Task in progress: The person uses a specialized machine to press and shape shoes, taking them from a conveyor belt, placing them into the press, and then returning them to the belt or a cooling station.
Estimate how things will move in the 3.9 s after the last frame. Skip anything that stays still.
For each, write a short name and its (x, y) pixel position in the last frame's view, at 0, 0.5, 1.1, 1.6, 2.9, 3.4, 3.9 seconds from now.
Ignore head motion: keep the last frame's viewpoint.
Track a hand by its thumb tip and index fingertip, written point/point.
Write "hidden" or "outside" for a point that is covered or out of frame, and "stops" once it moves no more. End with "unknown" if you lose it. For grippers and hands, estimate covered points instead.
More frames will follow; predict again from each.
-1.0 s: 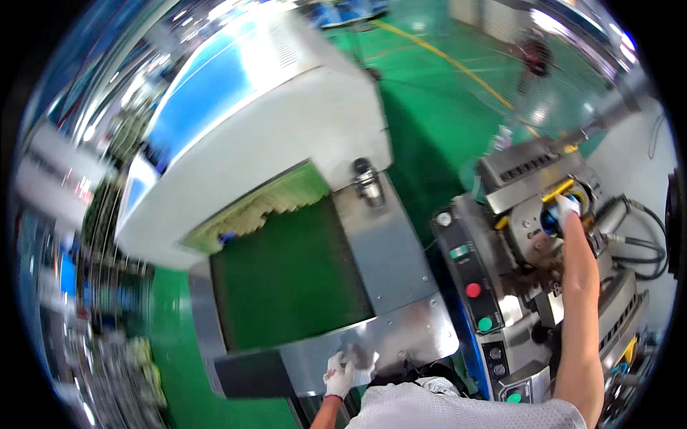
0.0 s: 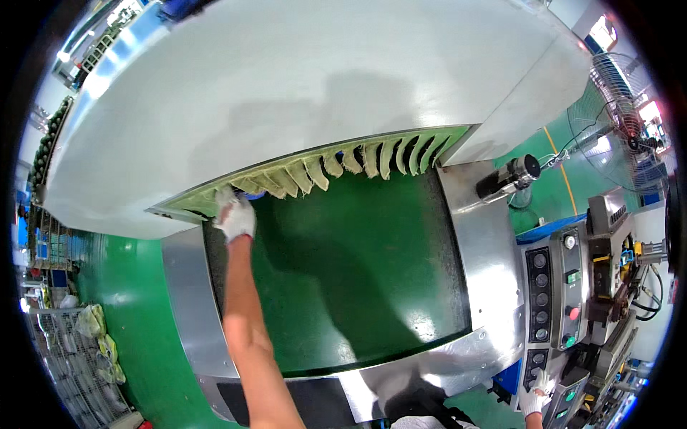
blue and black sneaker: (247, 194) (270, 209) (524, 384) (575, 427) (584, 406) stops
left hand: (242, 201)/(232, 189) (246, 219)/(240, 215) (497, 388)/(500, 378) (555, 391)/(573, 375) (534, 379)/(542, 362) (543, 388)/(550, 372) (545, 408)/(555, 393)
right hand: (520, 390)/(542, 372) (491, 408)/(505, 398) (472, 388)/(486, 365) outside/(558, 416) (552, 413)/(577, 404) (558, 416)/(585, 404) (560, 421)/(573, 413)

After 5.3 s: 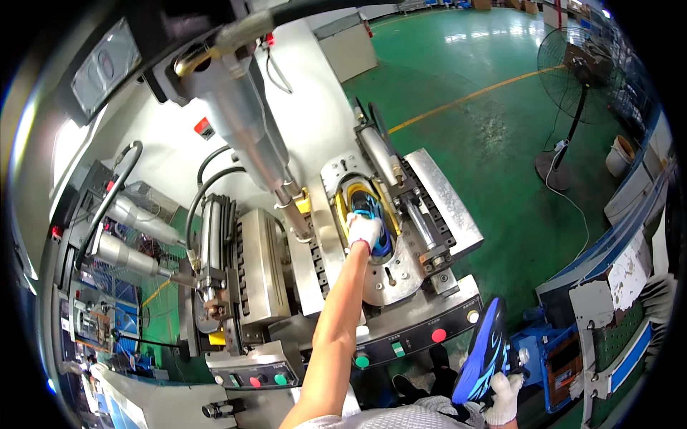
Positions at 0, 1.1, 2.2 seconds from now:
blue and black sneaker: (484, 354) (387, 203) hidden
blue and black sneaker: (369, 220) outside (265, 415)
left hand: (377, 219)/(362, 219) outside (285, 407)/(267, 404)
right hand: (495, 376)/(491, 356) (376, 199)/(390, 186) (438, 398)/(437, 376)

